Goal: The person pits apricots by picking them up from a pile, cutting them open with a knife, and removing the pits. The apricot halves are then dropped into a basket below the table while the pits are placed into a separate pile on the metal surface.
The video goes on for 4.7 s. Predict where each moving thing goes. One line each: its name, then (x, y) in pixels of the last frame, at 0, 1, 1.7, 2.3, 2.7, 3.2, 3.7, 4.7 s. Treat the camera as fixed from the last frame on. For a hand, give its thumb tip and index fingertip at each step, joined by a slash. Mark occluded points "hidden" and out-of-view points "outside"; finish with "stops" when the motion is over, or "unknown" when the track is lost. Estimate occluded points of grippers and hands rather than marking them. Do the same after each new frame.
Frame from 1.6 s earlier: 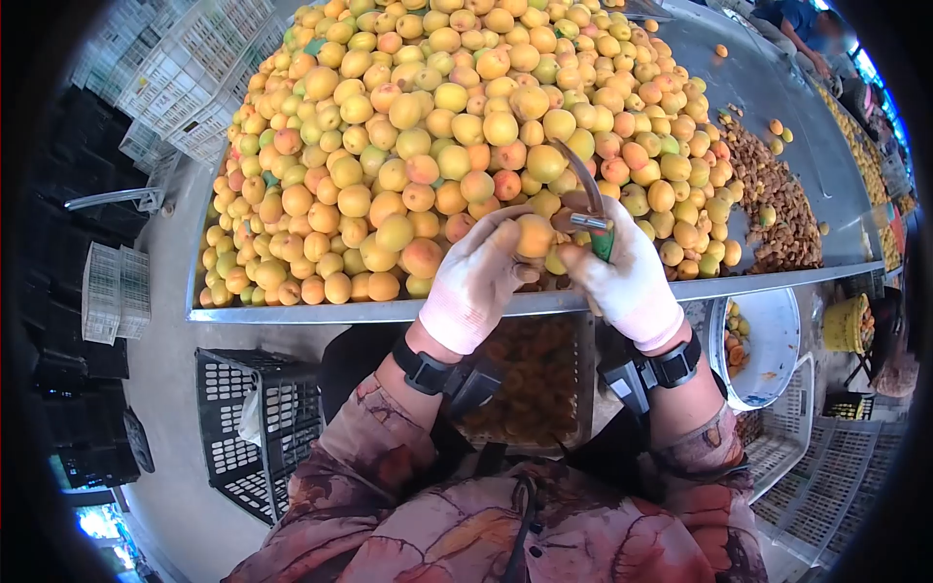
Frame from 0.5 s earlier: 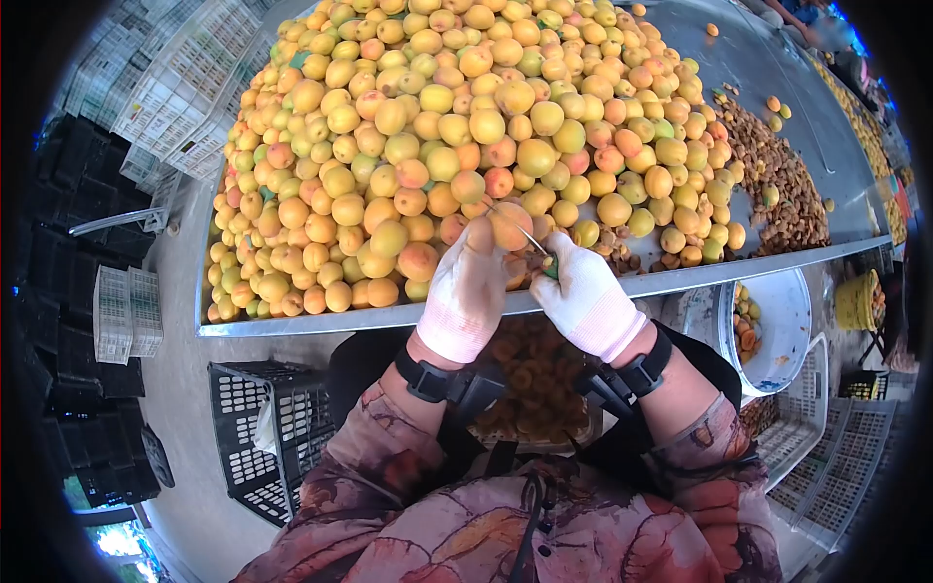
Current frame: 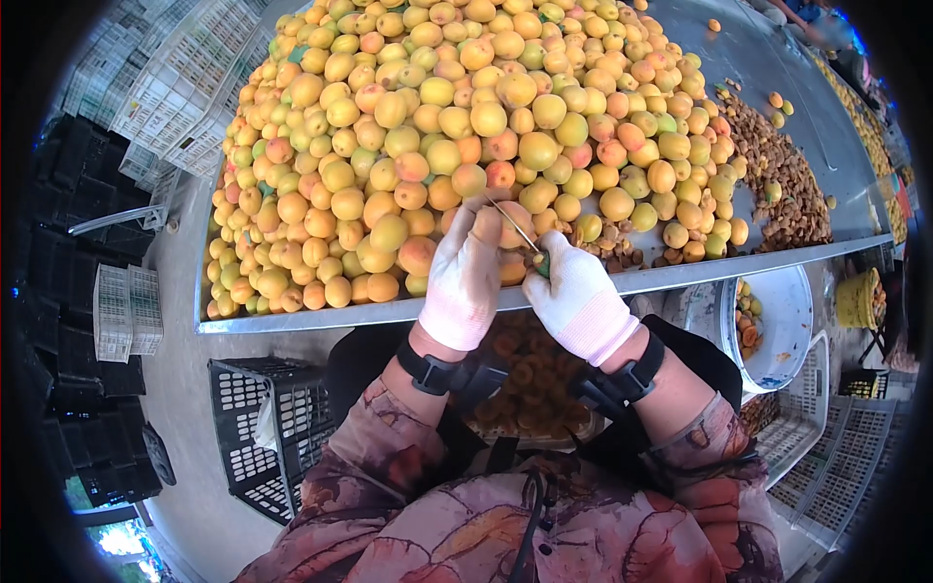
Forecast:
curved knife with green handle: (536, 254) (582, 212) (601, 209) (633, 184) (655, 186) (636, 185) (627, 202) (540, 178)
orange apricot: (509, 224) (519, 232) (536, 264) (525, 254) (542, 279) (546, 283) (539, 250) (522, 283)
left hand: (486, 214)/(504, 193) (496, 214)/(508, 201) (536, 262)/(526, 256) (523, 239)/(539, 229) (543, 256)/(555, 260) (533, 233)/(547, 261) (529, 215)/(558, 232) (527, 274)/(525, 283)
right hand: (531, 275)/(538, 253) (546, 221)/(546, 217) (565, 210)/(550, 219) (608, 183)/(583, 171) (620, 174)/(592, 164) (592, 180)/(574, 172) (642, 164)/(629, 152) (529, 209)/(538, 170)

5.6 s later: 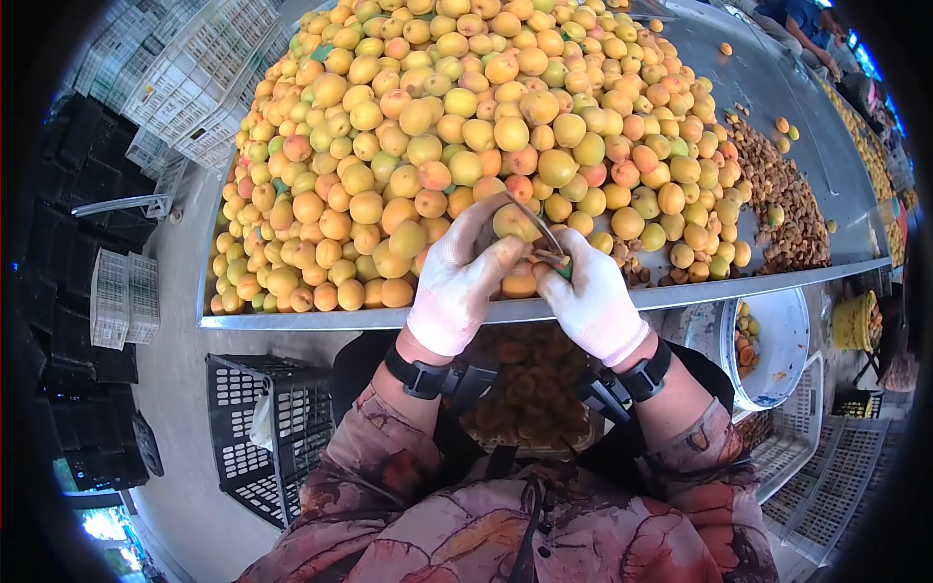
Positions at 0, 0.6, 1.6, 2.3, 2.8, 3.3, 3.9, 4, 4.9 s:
curved knife with green handle: (558, 257) (538, 263) (540, 263) (582, 232) (556, 261) (638, 227) (669, 213) (641, 205) (651, 199)
yellow-green apricot: (515, 224) (510, 229) (513, 229) (524, 244) (526, 282) (531, 281) (535, 290) (524, 306) (537, 277)
left hand: (514, 244)/(509, 203) (506, 229)/(509, 202) (512, 230)/(516, 210) (505, 229)/(521, 221) (515, 251)/(541, 259) (532, 263)/(540, 270) (543, 302)/(533, 246) (552, 288)/(533, 238) (528, 231)/(554, 236)
right hand: (543, 272)/(548, 246) (527, 281)/(539, 254) (531, 278)/(541, 260) (550, 239)/(551, 235) (534, 252)/(545, 254) (606, 218)/(591, 266) (585, 231)/(610, 219) (578, 217)/(582, 220) (616, 181)/(610, 196)

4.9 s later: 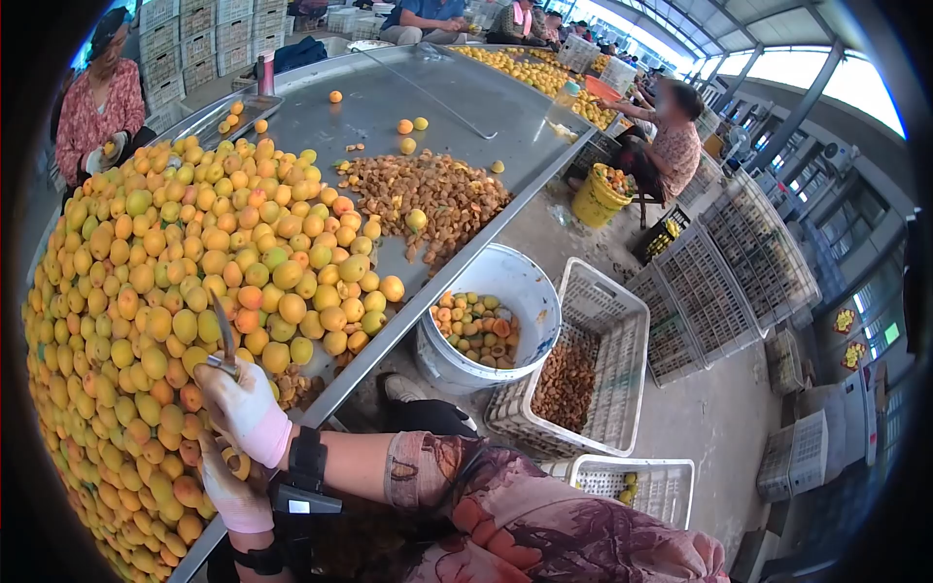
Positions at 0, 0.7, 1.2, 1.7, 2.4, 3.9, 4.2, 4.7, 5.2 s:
curved knife with green handle: (229, 361) (235, 388) (240, 406) (273, 393) (296, 364) (252, 377) (242, 424) (258, 373) (249, 435)
yellow apricot: hidden hidden hidden hidden hidden (176, 422) (190, 433) (194, 429) (197, 437)
left hand: (200, 436)/(223, 421) (251, 453)/(215, 412) (222, 453)/(209, 431) (345, 521)/(331, 503) (308, 525)/(271, 502) (176, 429)/(172, 409) (165, 442)/(181, 410) (206, 444)/(182, 407) (217, 454)/(194, 414)
right hand: (196, 375)/(200, 389) (218, 346)/(216, 371) (226, 336)/(222, 365) (247, 328)/(251, 365) (280, 317)/(281, 357) (254, 404)/(244, 393) (247, 448)/(240, 439) (249, 402)/(241, 397) (252, 456)/(245, 440)

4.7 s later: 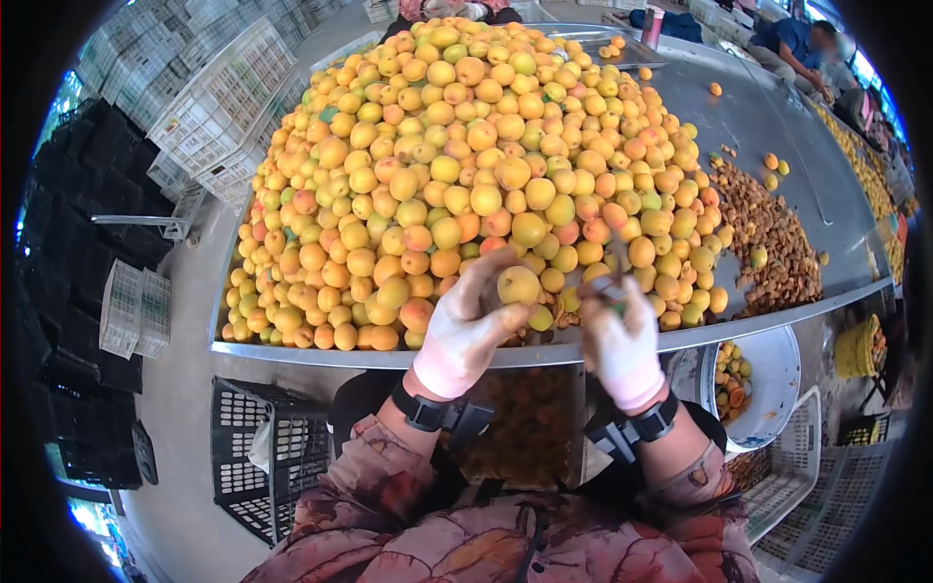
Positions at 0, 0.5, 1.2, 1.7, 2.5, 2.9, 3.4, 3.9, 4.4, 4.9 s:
curved knife with green handle: (618, 289) (555, 326) (568, 309) (562, 311) (555, 318) (551, 316) (549, 314) (539, 323) (568, 297) (604, 284)
yellow apricot: (518, 286) (515, 294) (529, 304) (530, 312) (524, 286) (523, 287) (523, 283) (481, 272) (531, 306) (560, 324)
left hand: (523, 307)/(517, 259) (528, 322)/(524, 272) (536, 328)/(539, 286) (541, 333)/(546, 294) (516, 296)/(528, 262) (519, 287)/(533, 263) (512, 280)/(524, 265) (471, 268)/(491, 257) (527, 303)/(533, 287) (526, 340)/(533, 337)
right hand: (589, 304)/(583, 294) (541, 344)/(544, 327) (555, 331)/(563, 312) (542, 343)/(533, 336) (543, 341)/(547, 321) (542, 334)/(554, 309) (541, 334)/(554, 312) (539, 341)/(552, 324) (539, 302)/(546, 300) (570, 295)/(561, 289)

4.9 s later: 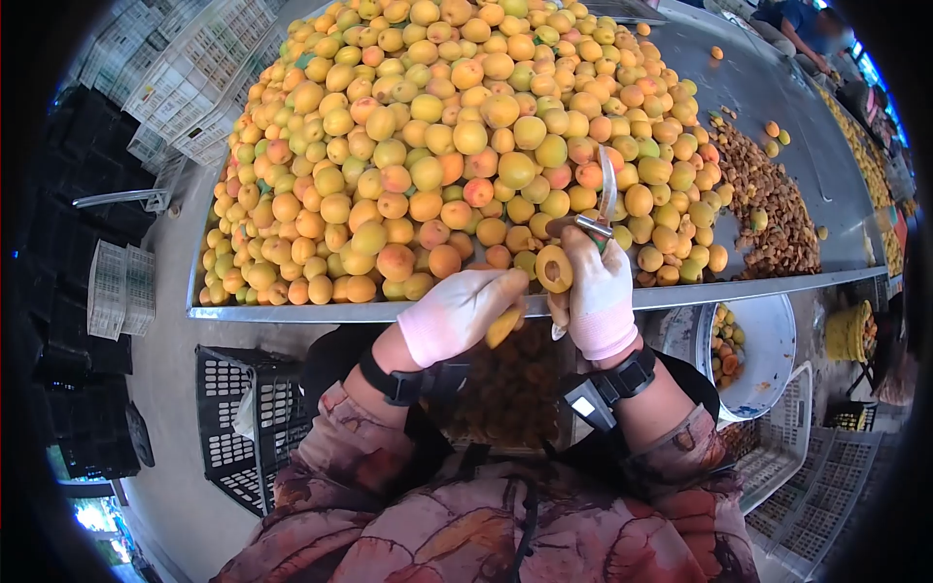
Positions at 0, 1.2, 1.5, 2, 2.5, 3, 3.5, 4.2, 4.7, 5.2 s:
curved knife with green handle: (602, 227) (639, 217) (620, 216) (634, 198) (582, 236) (640, 180) (575, 208) (552, 248) (544, 258) (537, 262)
yellow apricot: (553, 270) (543, 300) (544, 290) (548, 295) (556, 270) (490, 314) hidden hidden hidden hidden
deep orange apricot: (418, 286) (418, 286) (418, 286) (418, 286) (418, 286) hidden hidden (498, 219) stops
left hand: (514, 287)/(522, 285) (537, 257)/(543, 280) (536, 253)/(545, 274) (542, 251)/(542, 264) (552, 242)/(561, 246) (518, 272)/(518, 296) (450, 279)/(445, 246) (499, 240)/(498, 192) (456, 210)/(497, 195) (485, 228)/(490, 192)
right hand: (564, 237)/(554, 231) (595, 210)/(588, 195) (575, 213)/(577, 199) (594, 204)/(585, 194) (620, 190)/(609, 183) (613, 187)/(607, 178) (554, 225)/(552, 202) (533, 264)/(540, 243) (530, 279)/(535, 253) (523, 282)/(529, 267)

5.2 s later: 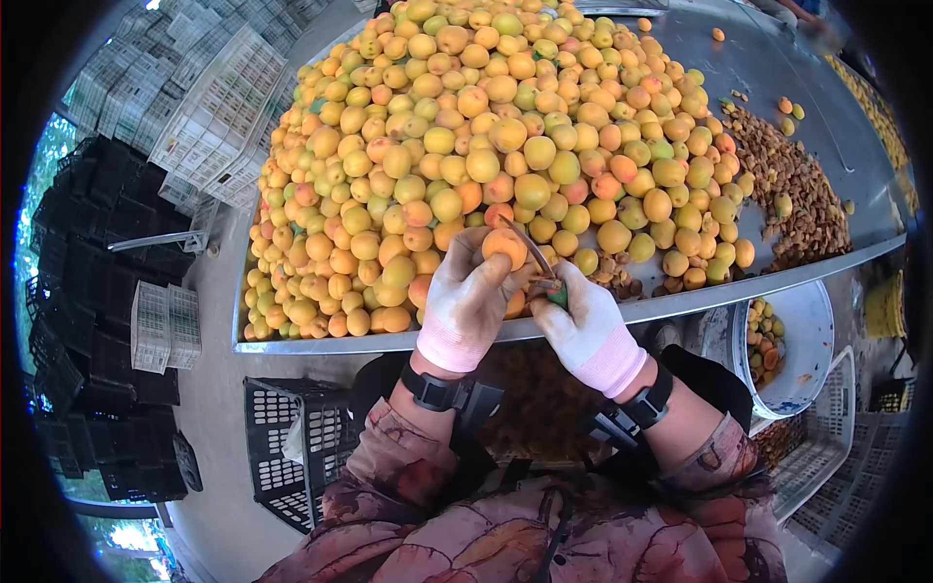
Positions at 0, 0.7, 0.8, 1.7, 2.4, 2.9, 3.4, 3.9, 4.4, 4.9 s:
curved knife with green handle: (554, 283) (551, 282) (547, 282) (546, 283) (583, 251) (578, 250) (554, 269) (582, 271) (672, 248) (614, 206)
deep orange apricot: (503, 249) (522, 250) (521, 251) (519, 252) (527, 268) (536, 276) (527, 292) (556, 293) (637, 272) hidden
left hand: (496, 257)/(501, 220) (512, 255)/(522, 229) (508, 253)/(529, 233) (517, 252)/(520, 229) (523, 274)/(520, 246) (484, 249)/(519, 248) (539, 309)/(525, 281) (546, 276)/(547, 255) (545, 262)/(546, 240) (454, 238)/(460, 223)
right hand: (541, 304)/(547, 288) (540, 305)/(547, 278) (539, 308)/(545, 279) (540, 305)/(553, 287) (560, 262)/(553, 270) (566, 267)/(559, 261) (542, 279)/(534, 282) (570, 278)/(570, 276) (644, 271)/(639, 263) (604, 247)/(622, 226)

